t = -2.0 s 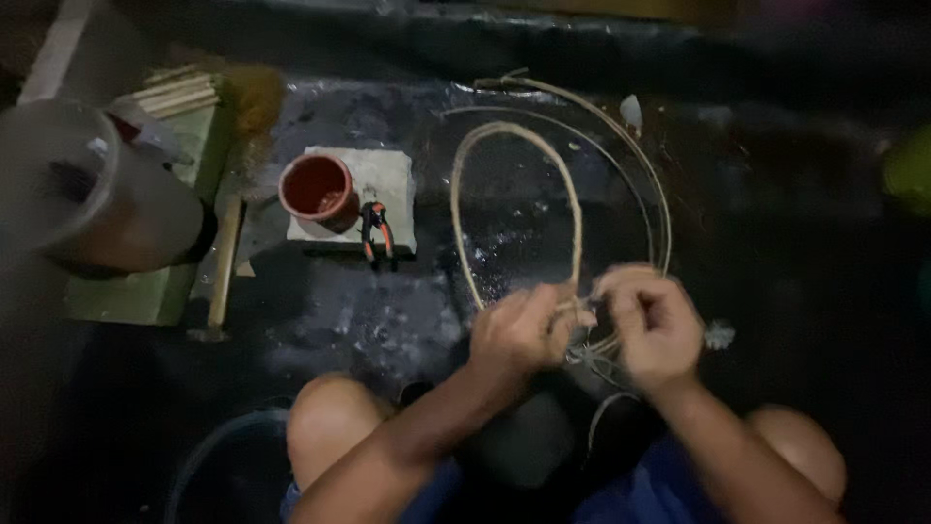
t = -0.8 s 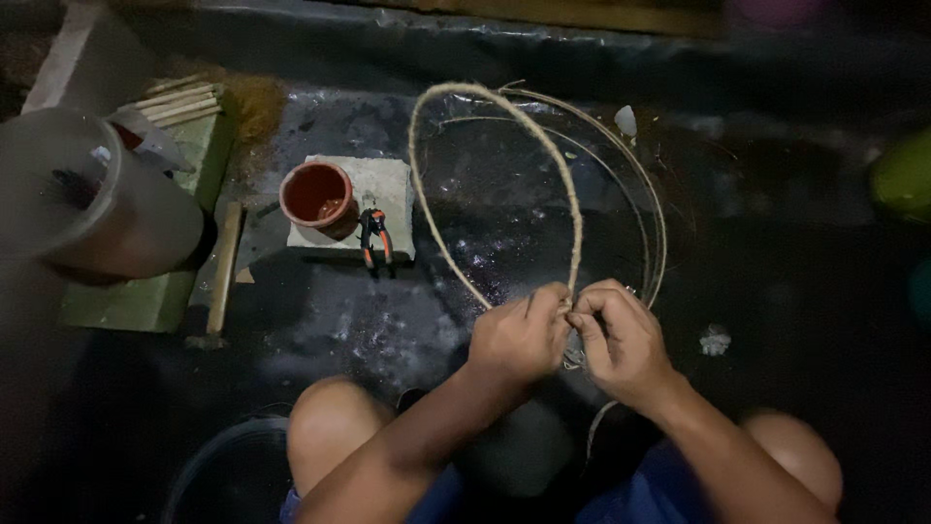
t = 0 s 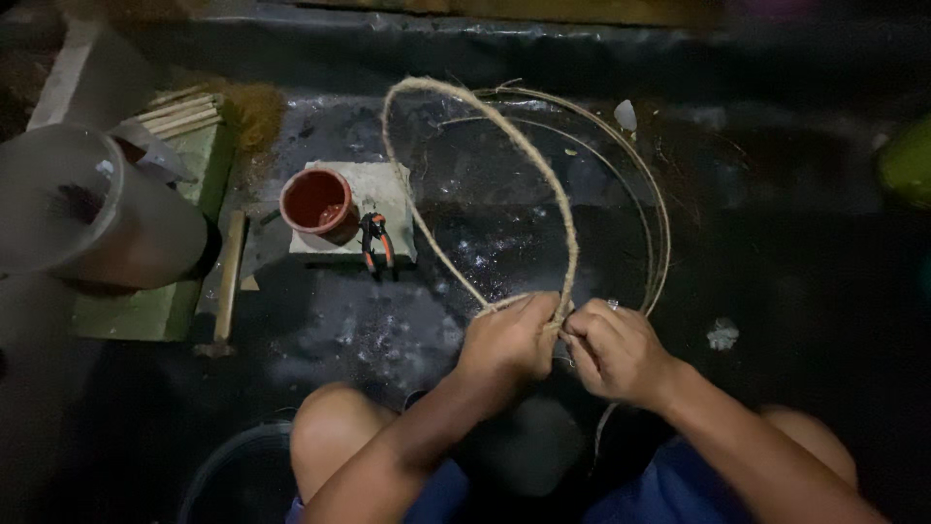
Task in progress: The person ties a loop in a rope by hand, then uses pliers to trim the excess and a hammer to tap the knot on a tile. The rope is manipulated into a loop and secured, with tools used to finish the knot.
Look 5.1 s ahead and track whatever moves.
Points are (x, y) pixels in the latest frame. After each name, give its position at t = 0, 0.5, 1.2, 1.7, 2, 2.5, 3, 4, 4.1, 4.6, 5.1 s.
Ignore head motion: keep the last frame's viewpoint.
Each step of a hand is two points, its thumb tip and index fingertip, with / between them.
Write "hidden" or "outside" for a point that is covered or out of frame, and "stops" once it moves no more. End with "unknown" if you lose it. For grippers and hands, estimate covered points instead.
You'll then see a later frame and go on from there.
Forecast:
twine-wrapped rope hoop with small ring: (487, 218) (482, 210) (489, 221) (496, 221) (499, 249) (510, 192) (535, 134) (542, 164) (536, 175) (508, 229) (532, 239)
left hand: (554, 318)/(554, 315) (551, 309)/(544, 286) (556, 319)/(551, 285) (545, 305)/(545, 296) (453, 221)/(468, 216) (431, 225)/(457, 220) (549, 297)/(546, 275) (550, 305)/(554, 282) (557, 297)/(554, 274) (515, 264)/(517, 266) (532, 282)/(541, 269)
right hand: (567, 335)/(575, 328) (578, 317)/(582, 302) (572, 309)/(571, 305) (561, 328)/(563, 320) (639, 238)/(607, 244) (584, 252)/(571, 246) (578, 276)/(579, 262) (570, 292)/(562, 273) (572, 290)/(563, 262) (541, 293)/(540, 277) (561, 298)/(551, 303)

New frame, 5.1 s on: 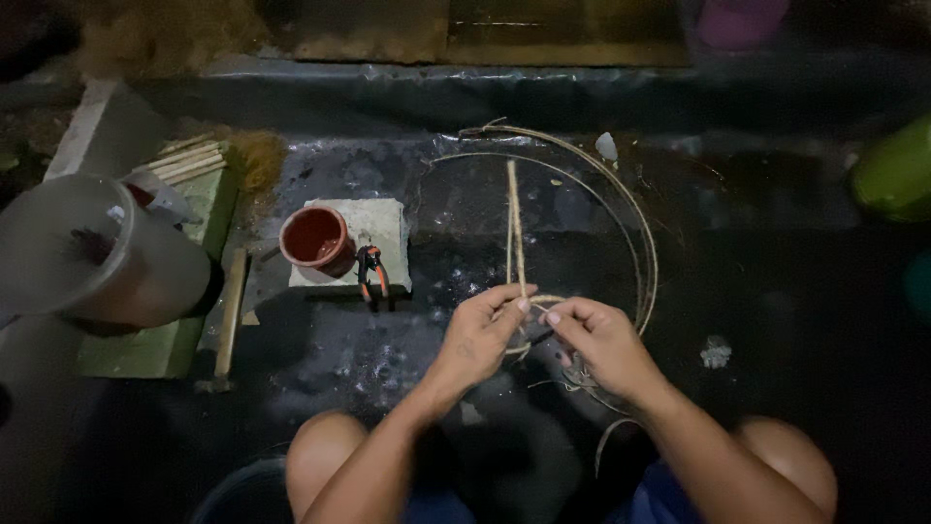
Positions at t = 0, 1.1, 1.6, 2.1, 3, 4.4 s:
twine-wrapped rope hoop with small ring: (519, 265) (515, 259) (519, 264) (527, 270) (561, 276) (602, 306)
left hand: (522, 305)/(530, 293) (519, 309)/(536, 295) (526, 312)/(534, 297) (530, 323)/(536, 305) (531, 346)/(548, 331) (553, 360)/(553, 320)
right hand: (550, 320)/(542, 325) (544, 322)/(540, 318) (543, 331)/(540, 329) (547, 344)/(548, 339) (550, 343)/(556, 346) (565, 334)/(548, 331)

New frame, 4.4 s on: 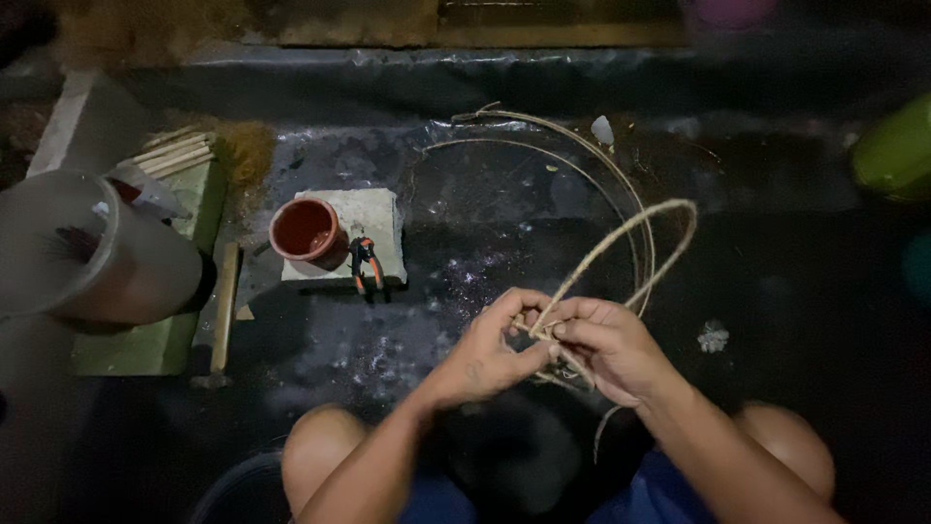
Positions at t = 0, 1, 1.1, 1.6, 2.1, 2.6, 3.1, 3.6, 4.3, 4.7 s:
twine-wrapped rope hoop with small ring: (599, 294) (635, 322) (639, 326) (645, 336) (645, 330) (625, 299) (635, 314) (623, 291) (634, 310) (616, 292)
left hand: (551, 349)/(550, 310) (540, 363)/(556, 317) (541, 363)/(557, 318) (533, 348)/(555, 320) (533, 351)/(560, 319) (538, 354)/(563, 318) (551, 345)/(562, 334) (532, 321)/(550, 306) (532, 326)/(535, 324) (542, 324)/(541, 327)
right hand: (562, 323)/(546, 320) (555, 321)/(547, 300) (555, 321)/(547, 300) (557, 313)/(556, 287) (552, 305)/(553, 285) (548, 302)/(550, 282) (549, 294)/(552, 284) (556, 284)/(523, 297) (553, 330)/(537, 329) (563, 300)/(562, 304)

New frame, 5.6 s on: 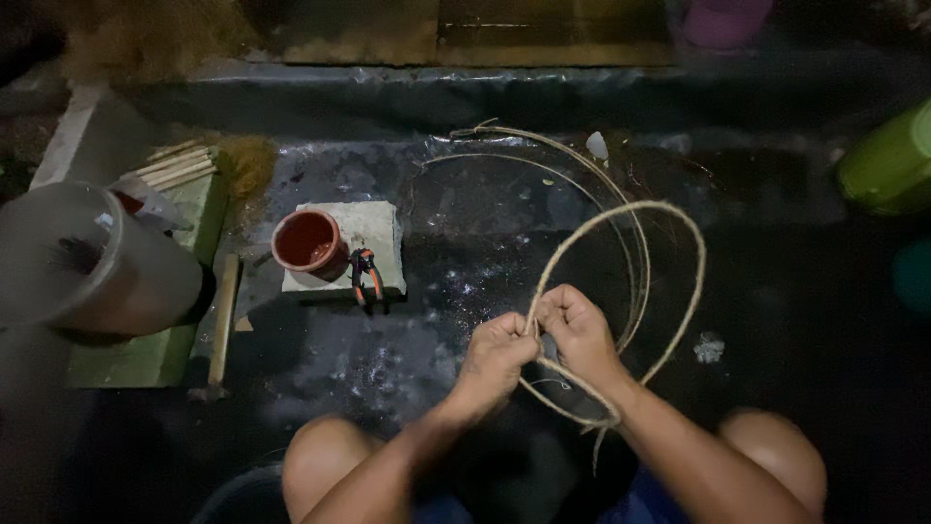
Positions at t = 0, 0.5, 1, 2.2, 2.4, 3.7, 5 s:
twine-wrapped rope hoop with small ring: (611, 311) (613, 315) (626, 326) (585, 308) (580, 311) (528, 266) (538, 274)
left hand: (534, 347)/(532, 349) (550, 343)/(550, 336) (560, 352)/(564, 341) (532, 336)/(542, 325) (530, 334)/(541, 325) (532, 312)/(532, 301) (539, 328)/(534, 323)
right hand: (540, 307)/(538, 314) (537, 313)/(544, 312) (536, 310)/(538, 320) (568, 302)/(563, 298) (564, 309)/(558, 301) (544, 316)/(552, 290) (550, 322)/(548, 294)

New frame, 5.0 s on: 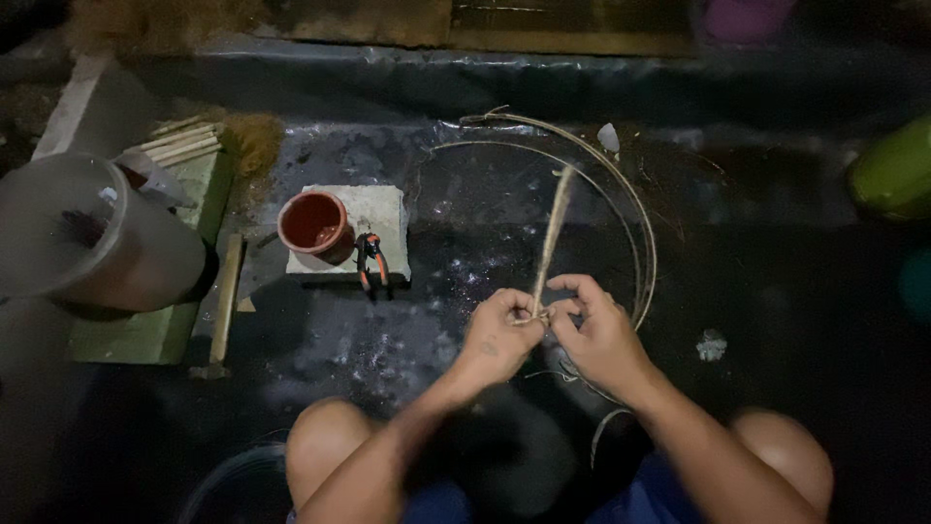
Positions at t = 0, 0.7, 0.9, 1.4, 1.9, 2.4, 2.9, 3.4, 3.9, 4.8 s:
twine-wrapped rope hoop with small ring: (545, 265) (535, 253) (532, 251) (535, 247) (537, 262) (557, 300) (566, 326) (568, 321) (573, 321) (577, 308)
left hand: (544, 319)/(538, 314) (528, 302)/(531, 305) (530, 302)/(534, 306) (541, 313)/(542, 307) (536, 311)/(543, 301) (537, 312)/(544, 292) (558, 345)/(546, 297) (554, 343)/(540, 306) (552, 336)/(551, 316) (557, 342)/(555, 314)
right hand: (555, 313)/(554, 285) (549, 322)/(544, 304) (547, 318)/(548, 306) (551, 310)/(549, 306) (556, 307)/(556, 303) (570, 302)/(557, 296) (561, 326)/(550, 317) (562, 322)/(554, 310) (563, 312)/(559, 301) (566, 316)/(561, 309)

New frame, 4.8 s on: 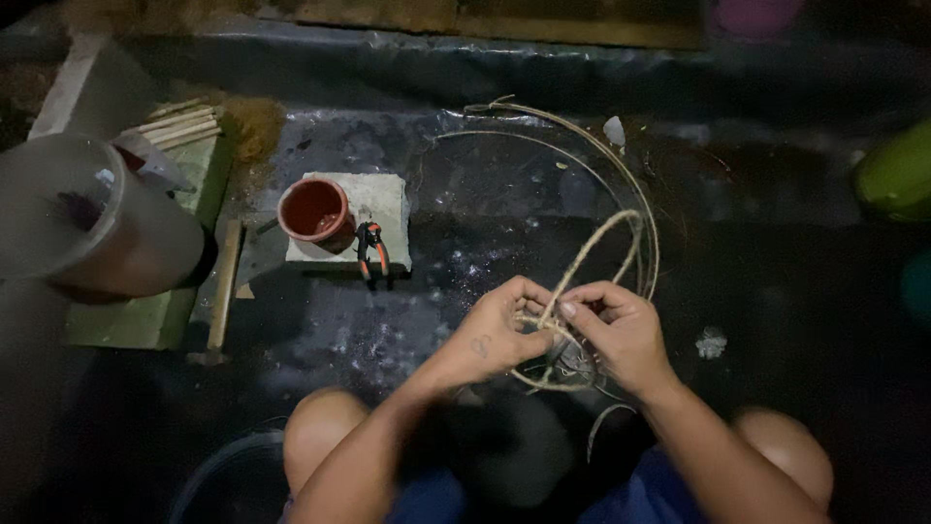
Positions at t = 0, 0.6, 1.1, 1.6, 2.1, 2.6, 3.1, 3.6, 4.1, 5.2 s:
twine-wrapped rope hoop with small ring: (579, 303) (580, 306) (580, 313) (588, 316) (593, 313) (602, 309) (612, 330) (611, 309) (614, 312) (534, 344)
left hand: (558, 336)/(557, 308) (547, 329)/(553, 307) (549, 338)/(557, 310) (540, 332)/(541, 318) (549, 346)/(556, 318) (534, 343)/(545, 325) (541, 354)/(557, 331) (552, 352)/(561, 331) (564, 354)/(570, 351) (548, 320)/(550, 321)
right hand: (567, 310)/(563, 303) (570, 301)/(564, 301) (569, 298)/(561, 300) (561, 304)/(553, 306) (558, 301)/(550, 302) (556, 308)/(545, 309) (559, 311)/(551, 314) (548, 306)/(537, 308) (554, 305)/(552, 313) (558, 320)/(561, 318)

